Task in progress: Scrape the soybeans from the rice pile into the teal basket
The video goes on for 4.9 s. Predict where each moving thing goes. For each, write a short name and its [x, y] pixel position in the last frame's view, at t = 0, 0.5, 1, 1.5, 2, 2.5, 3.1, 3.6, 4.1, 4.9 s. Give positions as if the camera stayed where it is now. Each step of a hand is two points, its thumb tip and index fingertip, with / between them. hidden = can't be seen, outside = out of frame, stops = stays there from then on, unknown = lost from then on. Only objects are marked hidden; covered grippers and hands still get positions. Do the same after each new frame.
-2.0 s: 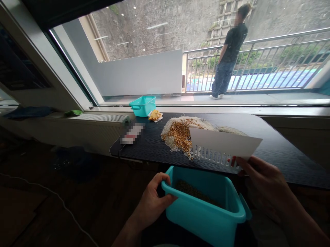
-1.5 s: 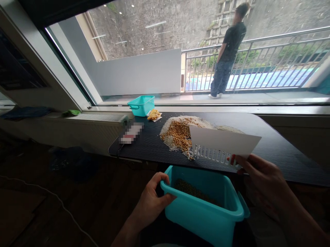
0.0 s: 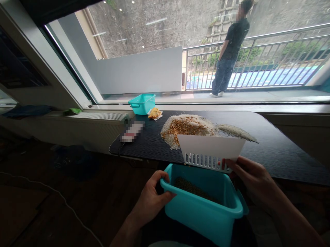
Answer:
teal plastic basket: [202, 202] [201, 201] [201, 201] [201, 201] [197, 200] [196, 200] [185, 195] [200, 198] [203, 197] [201, 196]
white slotted plastic scraper: [210, 153] [221, 146] [216, 142] [214, 141] [210, 142] [205, 144] [198, 145] [211, 145] [223, 139] [208, 140]
left hand: [175, 190]/[167, 185] [174, 189]/[167, 185] [174, 189]/[167, 185] [175, 188]/[167, 184] [171, 187]/[163, 184] [171, 187]/[163, 184] [162, 185]/[156, 181] [174, 187]/[165, 184] stops
right hand: [225, 160]/[220, 162] [229, 153]/[227, 156] [228, 150]/[222, 153] [226, 149]/[221, 152] [222, 149]/[218, 152] [219, 152]/[214, 154] [212, 154]/[207, 155] [217, 155]/[215, 158] [230, 147]/[227, 149] [221, 147]/[215, 148]

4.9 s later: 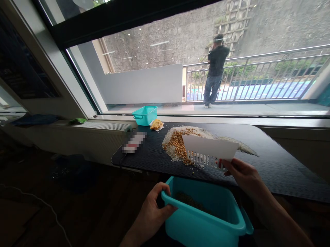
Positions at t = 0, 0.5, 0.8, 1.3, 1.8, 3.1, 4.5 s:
white slotted plastic scraper: [209, 152] [219, 152] [223, 157] [209, 164] [221, 159] [221, 159] [224, 155]
right hand: [222, 160]/[217, 161] [230, 162]/[226, 164] [236, 168]/[231, 171] [223, 173]/[218, 176] [234, 168]/[229, 170] [233, 168]/[228, 172] [232, 164]/[229, 165]

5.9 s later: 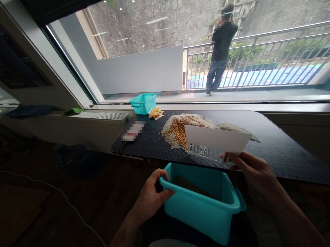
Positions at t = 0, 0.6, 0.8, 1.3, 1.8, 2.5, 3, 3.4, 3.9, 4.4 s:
teal plastic basket: [200, 200] [200, 200] [200, 200] [199, 200] [186, 193] [200, 200] [201, 201] [201, 201] [201, 201] [199, 199]
white slotted plastic scraper: [216, 144] [215, 142] [212, 146] [217, 153] [196, 149] [221, 136] [215, 142] [215, 144] [216, 144] [204, 147]
left hand: [175, 187]/[167, 184] [174, 187]/[166, 183] [175, 187]/[167, 183] [175, 186]/[167, 183] [164, 183]/[157, 181] [175, 187]/[167, 183] stops
right hand: [228, 153]/[223, 154] [227, 152]/[221, 153] [226, 153]/[220, 156] [233, 164]/[225, 165] [207, 157]/[204, 160] [228, 144]/[225, 146] [225, 150]/[221, 152] [226, 153]/[222, 156] [228, 153]/[222, 155] [219, 156]/[214, 159]

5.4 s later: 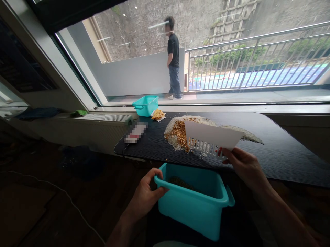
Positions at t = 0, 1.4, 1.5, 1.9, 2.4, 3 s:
teal plastic basket: [192, 198] [190, 196] [189, 196] [189, 195] [179, 190] [192, 197]
white slotted plastic scraper: [212, 140] [207, 147] [209, 148] [202, 146] [178, 149] [209, 151]
left hand: [169, 184]/[161, 182] [167, 184]/[160, 181] [167, 184]/[159, 181] [166, 183]/[158, 180] [157, 181]/[151, 177] [168, 185]/[161, 181]
right hand: [220, 147]/[218, 151] [218, 155]/[215, 158] [219, 156]/[217, 158] [212, 155]/[208, 157] [189, 152]/[188, 155] [217, 162]/[214, 163]

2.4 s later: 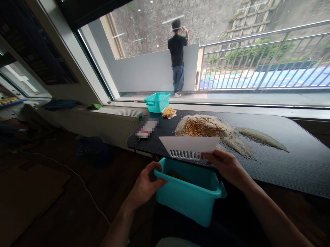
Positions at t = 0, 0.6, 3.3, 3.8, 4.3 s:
teal plastic basket: [188, 189] [203, 197] [201, 200] [189, 199] [224, 212]
white slotted plastic scraper: [189, 148] [224, 153] [195, 143] [194, 146] [243, 159]
left hand: [166, 178]/[161, 173] [178, 183]/[170, 178] [174, 182]/[167, 177] [167, 178]/[161, 173] [191, 189]/[182, 182]
right hand: [202, 152]/[199, 155] [232, 166]/[227, 166] [209, 149]/[206, 151] [211, 151]/[207, 153] [255, 172]/[250, 173]

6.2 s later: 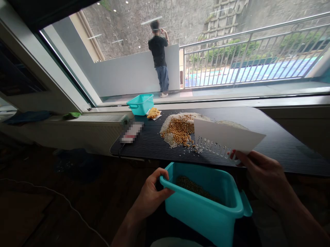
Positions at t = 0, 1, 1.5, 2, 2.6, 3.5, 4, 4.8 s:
teal plastic basket: [202, 202] [202, 202] [202, 202] [197, 200] [184, 195] [199, 200] [196, 198] [206, 201]
white slotted plastic scraper: [226, 141] [221, 139] [216, 143] [211, 146] [187, 145] [195, 147] [199, 148] [217, 131]
left hand: [176, 186]/[167, 183] [175, 187]/[166, 182] [174, 186]/[166, 182] [170, 185]/[162, 181] [160, 182]/[154, 178] [171, 186]/[163, 181] [172, 187]/[162, 182] [178, 189]/[169, 184]

